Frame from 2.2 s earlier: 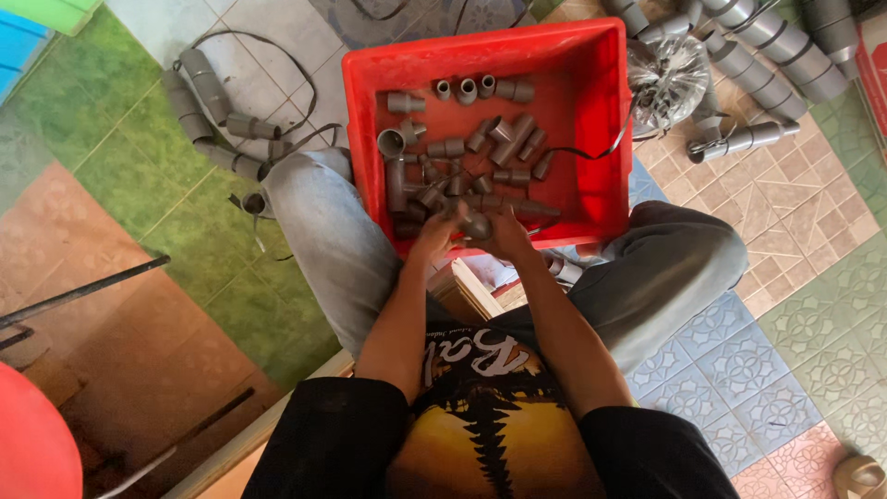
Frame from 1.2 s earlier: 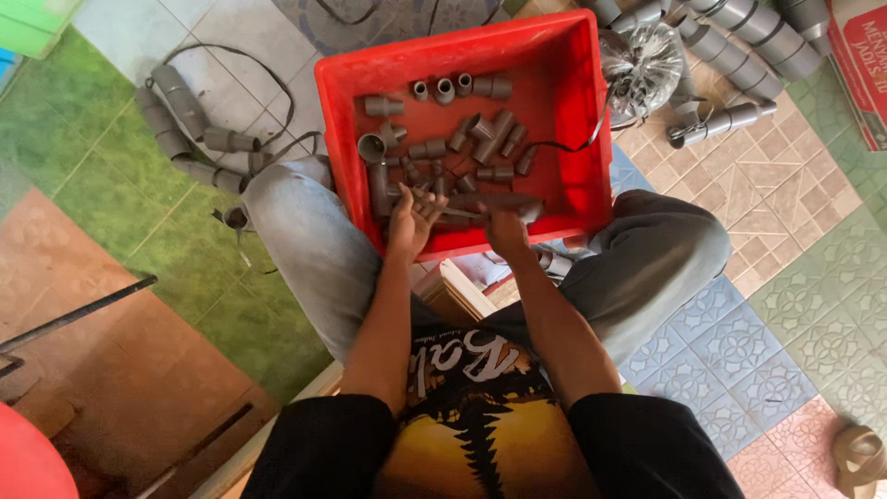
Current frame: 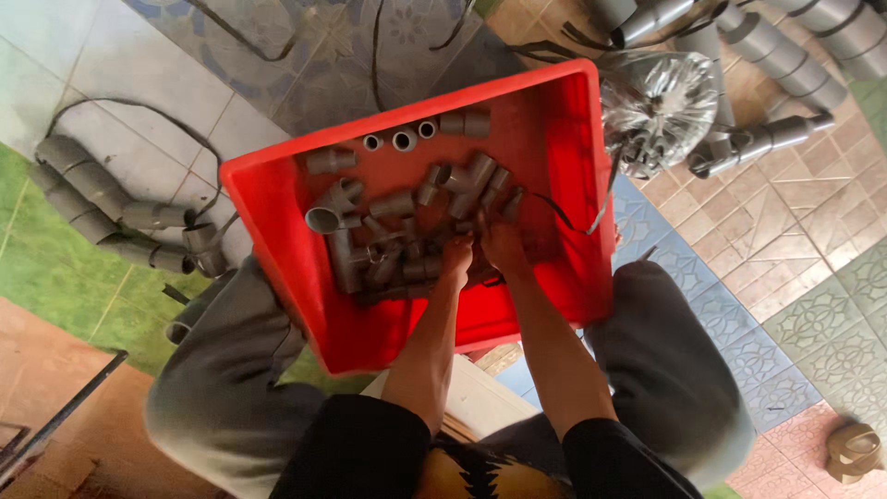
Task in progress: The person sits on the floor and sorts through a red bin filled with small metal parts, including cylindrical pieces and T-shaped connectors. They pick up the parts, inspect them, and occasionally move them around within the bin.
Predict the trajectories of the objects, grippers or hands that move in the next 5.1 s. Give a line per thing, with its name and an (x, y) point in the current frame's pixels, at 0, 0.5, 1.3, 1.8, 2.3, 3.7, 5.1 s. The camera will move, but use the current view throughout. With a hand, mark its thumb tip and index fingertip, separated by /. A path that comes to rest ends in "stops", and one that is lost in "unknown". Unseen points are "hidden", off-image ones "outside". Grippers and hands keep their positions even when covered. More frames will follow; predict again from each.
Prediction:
gray strap strung with pipe fittings: (482, 266) (491, 261) (479, 326) (482, 309) (473, 334) (443, 360) (415, 351)
gray PVC reducer fitting: hidden (480, 240) (437, 304) (421, 342) (406, 329) (391, 323) (439, 328)
left hand: (477, 228)/(482, 236) (472, 230)/(486, 215) (449, 286)/(429, 267) (448, 344)/(440, 319) (430, 329)/(414, 303) (351, 309)/(380, 295) (338, 358)/(380, 351)
right hand: (473, 215)/(482, 237) (479, 198)/(478, 232) (442, 319)/(429, 289) (427, 327)/(439, 315) (424, 353)/(427, 330) (423, 374)/(425, 360) (430, 354)/(445, 316)

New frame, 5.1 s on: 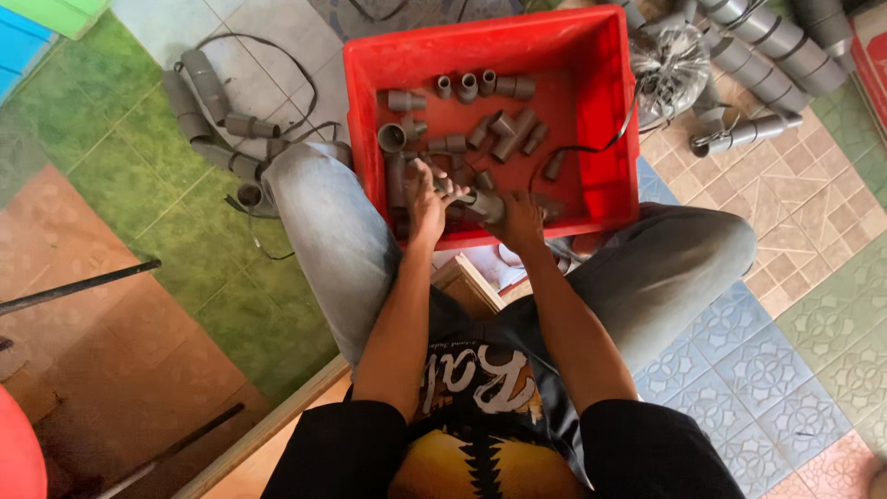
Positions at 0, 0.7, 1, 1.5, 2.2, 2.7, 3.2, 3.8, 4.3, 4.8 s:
gray strap strung with pipe fittings: (468, 201) (483, 205) (481, 207) (498, 214) (493, 174) (538, 150) (527, 120) (526, 129) (523, 210) (527, 213)
gray PVC reducer fitting: (485, 205) (530, 215) hidden hidden hidden hidden hidden hidden hidden hidden
gray PVC reducer fitting: (467, 89) (467, 89) (467, 89) (467, 89) (467, 89) (467, 89) (468, 89) (466, 132) (458, 199) (446, 211)
left hand: (416, 156)/(447, 172) (426, 157)/(456, 175) (423, 159)/(454, 175) (499, 199)/(495, 206) (490, 144)/(496, 178) (521, 93)/(514, 112) (476, 99)/(457, 80) (466, 93)/(459, 125) (474, 180)/(464, 195) (451, 180)/(436, 197)
right hand: (474, 231)/(492, 197) (501, 215)/(506, 210) (496, 221)/(496, 222) (463, 224)/(466, 227) (491, 180)/(493, 187) (532, 82)/(529, 114) (475, 78)/(471, 74) (481, 89)/(468, 114) (462, 212)/(463, 204) (469, 223)/(465, 216)

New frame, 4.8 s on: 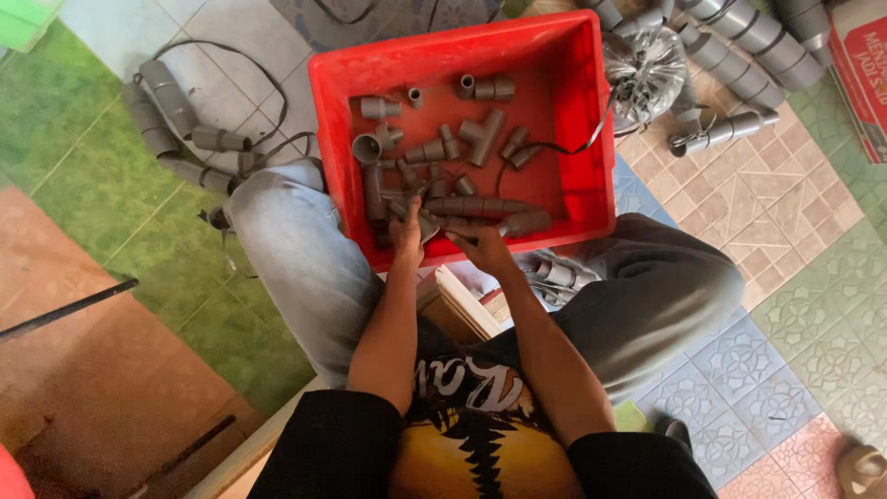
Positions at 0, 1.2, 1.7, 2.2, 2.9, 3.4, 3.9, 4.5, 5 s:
gray strap strung with pipe fittings: (502, 227) (504, 224) (502, 227) (492, 227) (474, 225) (492, 195) (461, 200) (452, 204) (446, 220)
gray PVC reducer fitting: (423, 225) (413, 219) (432, 220) (446, 229) (466, 220) hidden hidden hidden hidden
left hand: (425, 197)/(412, 210) (383, 198)/(398, 213) (420, 194)/(423, 207) (413, 199)/(435, 207) (390, 192)/(436, 220) (373, 176)/(407, 181) (418, 203)/(420, 203) (414, 174)/(412, 180) (431, 185)/(429, 188)
right hand: (445, 240)/(441, 232) (457, 231)/(454, 226) (443, 259)/(454, 216) (430, 256)/(446, 221) (443, 226)/(444, 207) (490, 161)/(468, 189) (453, 199)/(456, 203) (454, 179)/(452, 197) (469, 184)/(469, 196)

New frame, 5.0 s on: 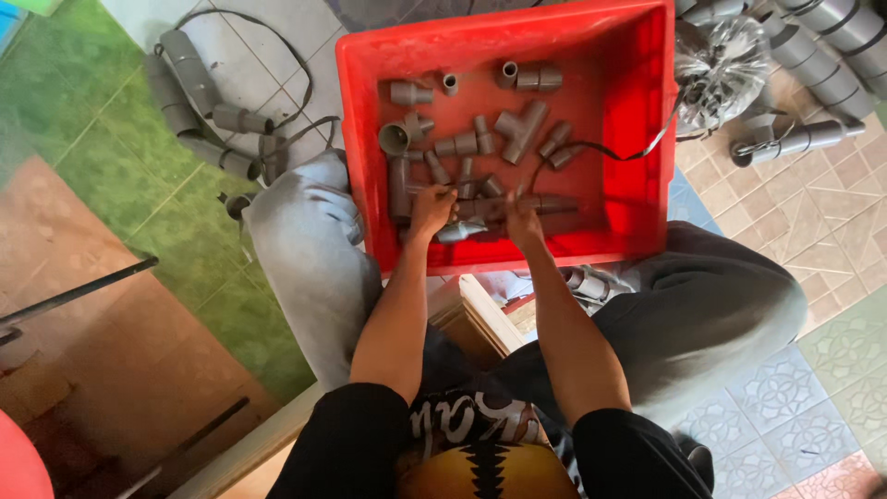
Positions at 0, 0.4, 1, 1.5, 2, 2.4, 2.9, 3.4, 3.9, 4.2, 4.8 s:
gray strap strung with pipe fittings: (478, 225) (490, 222) (531, 202) (517, 204) (513, 213) (511, 196) (520, 224) (508, 219) (524, 229) (539, 226) (527, 216)
left hand: (465, 186)/(462, 189) (467, 183)/(464, 181) (509, 153)/(509, 171) (504, 133)/(499, 140) (471, 167)/(458, 168) (484, 218)/(477, 220) (483, 204)/(483, 220) (446, 185)/(481, 204) (517, 208)/(530, 261) (547, 222)/(552, 271) (520, 213)/(532, 255)
right hand: (507, 189)/(505, 199) (504, 204)/(510, 205) (590, 119)/(547, 159) (529, 174)/(532, 181) (553, 167)/(529, 199) (550, 150)/(530, 188) (501, 188)/(495, 193) (465, 234)/(465, 222) (520, 205)/(520, 186) (538, 198)/(541, 186) (523, 191)/(532, 188)

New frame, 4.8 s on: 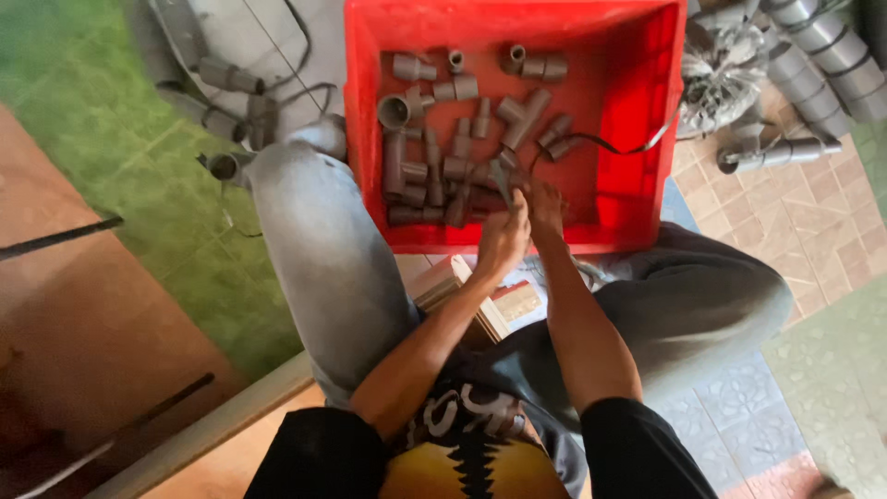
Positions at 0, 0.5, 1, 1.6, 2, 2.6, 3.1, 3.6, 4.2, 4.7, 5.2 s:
gray strap strung with pipe fittings: (527, 205) (500, 207) (511, 200) (520, 199) (525, 196) (508, 220) (492, 227) (497, 237) (489, 232) (484, 217) (505, 212)
gray PVC coupling: hidden hidden (462, 158) (459, 149) (463, 151) (463, 210) (427, 180) (460, 204) (479, 213) (501, 222) hidden
left hand: (525, 198)/(532, 243) (441, 145)/(476, 166) (454, 154)/(461, 165) (472, 147)/(453, 146) (490, 160)/(452, 138) (484, 192)/(458, 190) (413, 167)/(412, 174) (489, 213)/(461, 195) (438, 180)/(472, 187) (435, 175)/(470, 200) (435, 143)/(465, 162)
right hand: (523, 183)/(530, 181) (485, 212)/(487, 205) (491, 152)/(484, 173) (474, 138)/(471, 153) (481, 146)/(473, 155) (477, 200)/(476, 197) (481, 231)/(476, 226) (459, 253)/(479, 208) (459, 244)/(486, 214) (481, 227)/(482, 219) (526, 178)/(518, 175)

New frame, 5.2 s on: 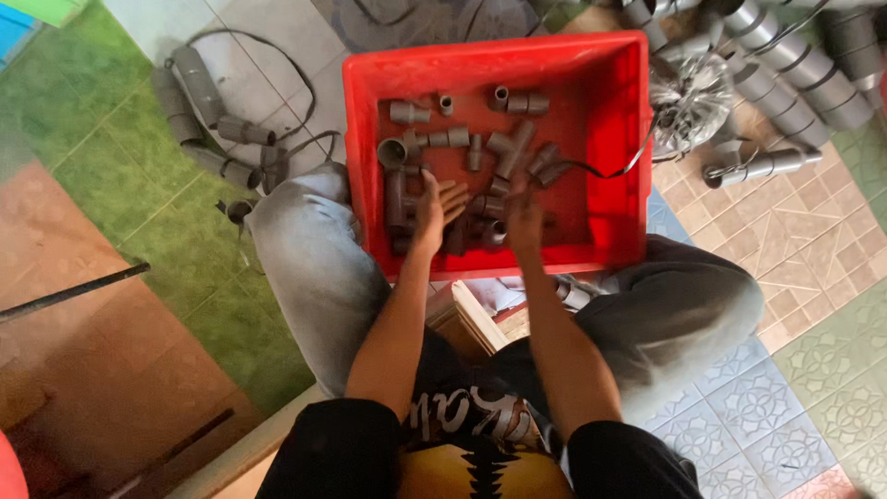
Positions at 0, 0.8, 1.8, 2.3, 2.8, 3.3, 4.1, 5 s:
gray strap strung with pipe fittings: (499, 229) (529, 191) (520, 144) (509, 154) (508, 160) (522, 209) stops
gray PVC stepped reducer: (409, 111) (409, 111) (408, 118) (399, 139) (425, 162) (442, 222) (438, 198) (478, 216)
wide gray PVC elbow: (392, 151) (392, 151) (392, 151) (392, 151) (410, 137) (422, 160) stops
left hand: (427, 170)/(458, 185) (527, 129)/(523, 140) (428, 119)/(418, 103) (420, 140)/(405, 112) (457, 151)/(424, 144) (467, 195)/(455, 211) (406, 167)/(418, 172) (468, 191)/(476, 192)
right hand: (515, 195)/(509, 193) (559, 124)/(551, 144) (443, 94)/(440, 87) (433, 110)/(424, 116) (444, 135)/(440, 151) (445, 225)/(450, 212) (475, 241)/(475, 243) (457, 243)/(490, 213)

